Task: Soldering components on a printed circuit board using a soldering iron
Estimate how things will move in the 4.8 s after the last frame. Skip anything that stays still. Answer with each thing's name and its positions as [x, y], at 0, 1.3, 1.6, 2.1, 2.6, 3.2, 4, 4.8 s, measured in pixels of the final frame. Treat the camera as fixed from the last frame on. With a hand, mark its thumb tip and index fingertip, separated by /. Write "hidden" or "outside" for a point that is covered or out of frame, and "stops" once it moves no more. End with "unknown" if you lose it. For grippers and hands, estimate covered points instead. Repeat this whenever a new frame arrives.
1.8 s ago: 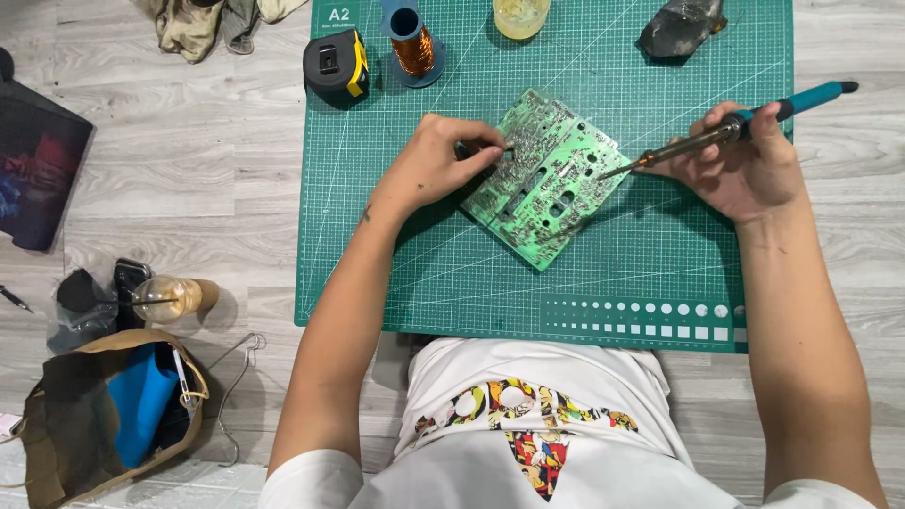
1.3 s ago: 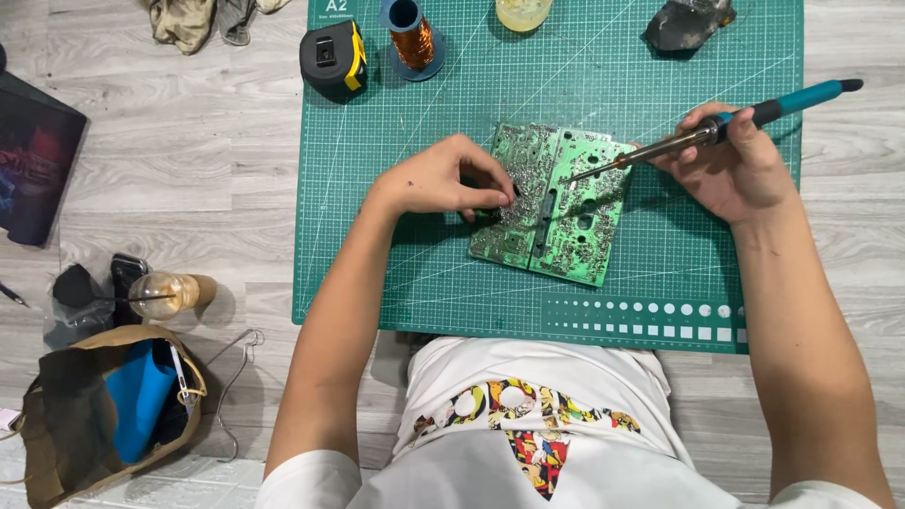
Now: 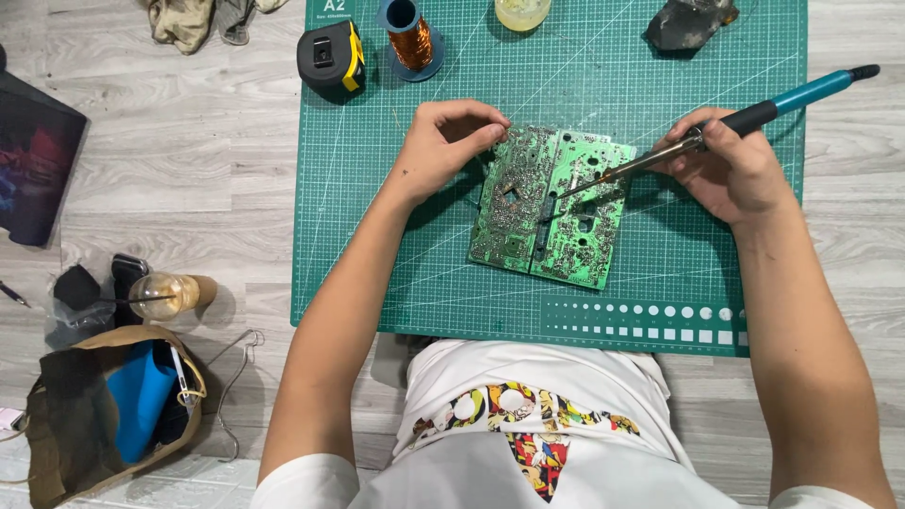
teal and black soldering iron: [714, 131] [725, 149] stops
left hand: [502, 130]/[508, 126] [528, 158]/[535, 157] [532, 163]/[538, 163] [541, 180]/[543, 172] [547, 176]/[554, 170] [554, 181]/[556, 173] [559, 180]/[558, 177] [561, 184]/[564, 175]
right hand: [704, 126]/[676, 136] [681, 141]/[687, 144] [678, 144]/[683, 145] [679, 145]/[681, 148] [685, 140]/[689, 143] stops

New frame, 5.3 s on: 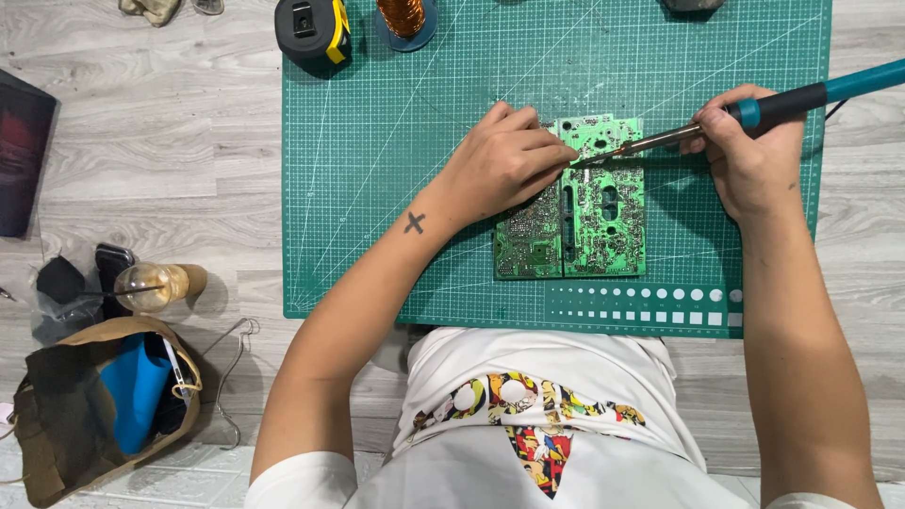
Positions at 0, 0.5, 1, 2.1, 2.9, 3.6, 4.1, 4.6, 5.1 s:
left hand: [568, 164]/[571, 155] [562, 161]/[567, 148] [539, 142]/[543, 131] [526, 130]/[532, 125] stops

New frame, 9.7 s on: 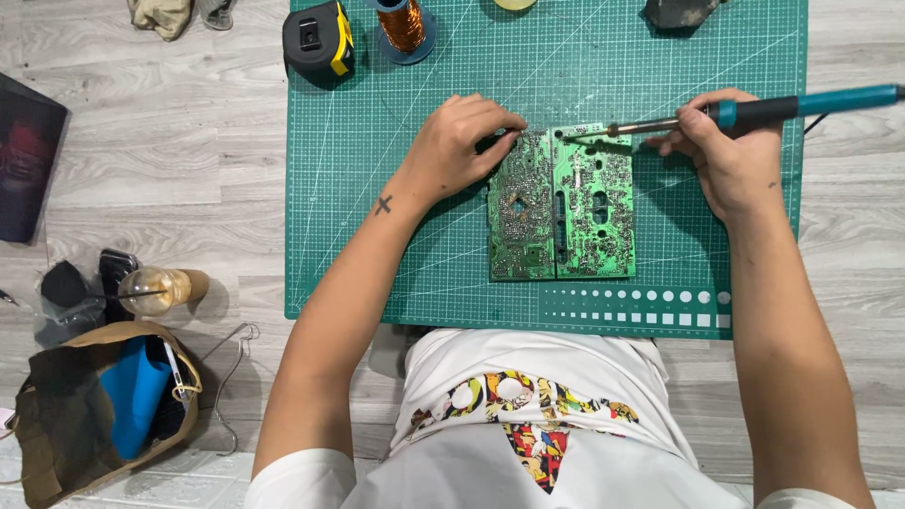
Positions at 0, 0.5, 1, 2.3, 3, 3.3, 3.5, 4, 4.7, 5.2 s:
green printed circuit board: [561, 204] [561, 204] [561, 204] [561, 204] [524, 223] stops
teal and black soldering iron: [728, 115] [727, 115] [726, 116] [727, 113] [690, 164] [708, 127] [700, 126] [690, 149] [692, 136] [691, 139]
left hand: [515, 136]/[522, 130] [516, 135]/[522, 130] [516, 135]/[522, 129] [517, 130]/[521, 124] [511, 125]/[517, 127] [508, 124]/[515, 125] [499, 123]/[506, 125] [499, 129]/[505, 130] stops
right hand: [679, 111]/[686, 112] [679, 112]/[685, 115] [677, 114]/[687, 120] [686, 114]/[687, 104] [663, 188]/[646, 182] [647, 148]/[671, 125] [649, 123]/[666, 119] [643, 137]/[649, 146] [647, 127]/[656, 129] [646, 133]/[652, 140]

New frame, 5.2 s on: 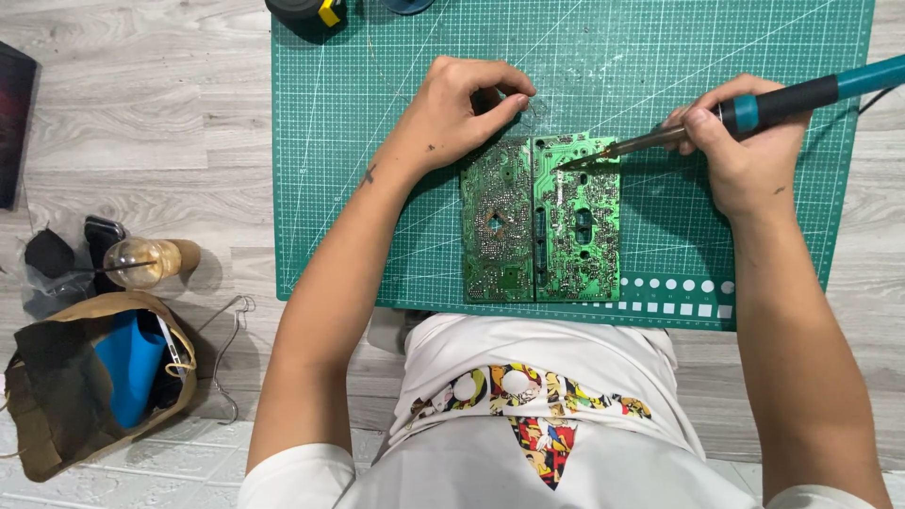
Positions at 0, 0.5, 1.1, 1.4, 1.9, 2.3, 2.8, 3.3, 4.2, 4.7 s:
teal and black soldering iron: [740, 115] [738, 115] [737, 114] [738, 111] [741, 100] [739, 101] [738, 99] [744, 96] stops
right hand: [686, 106]/[693, 114] [684, 107]/[693, 112] [680, 108]/[688, 114] [682, 106]/[685, 114] [683, 93]/[691, 98] [680, 95]/[685, 101] [679, 93]/[684, 96] [691, 92]/[697, 94] stops

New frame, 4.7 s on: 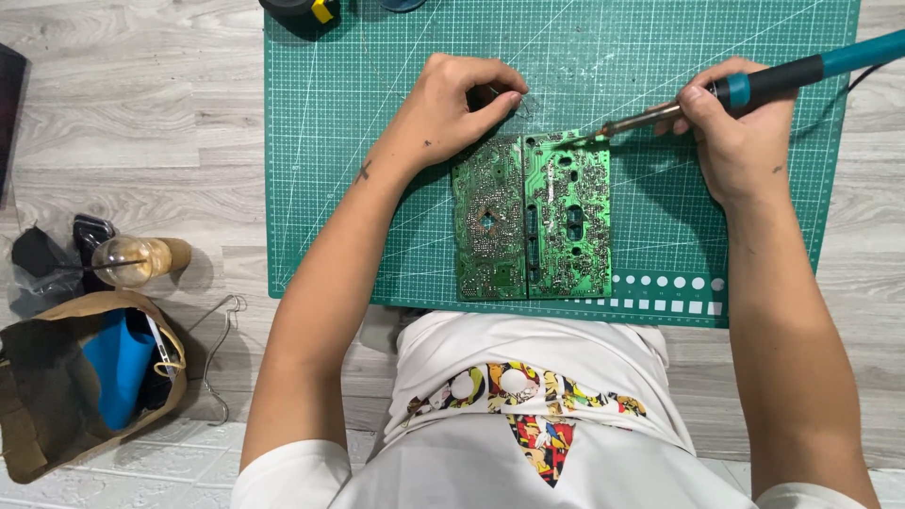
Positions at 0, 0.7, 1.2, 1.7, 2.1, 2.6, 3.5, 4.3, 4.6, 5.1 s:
right hand: [679, 88]/[685, 92] [684, 83]/[694, 88] [689, 80]/[697, 89] [689, 80]/[697, 87] [681, 89]/[689, 98] [678, 89]/[687, 101] [690, 81]/[698, 90] [690, 82]/[698, 89] [694, 78]/[700, 88] [695, 77]/[703, 84]

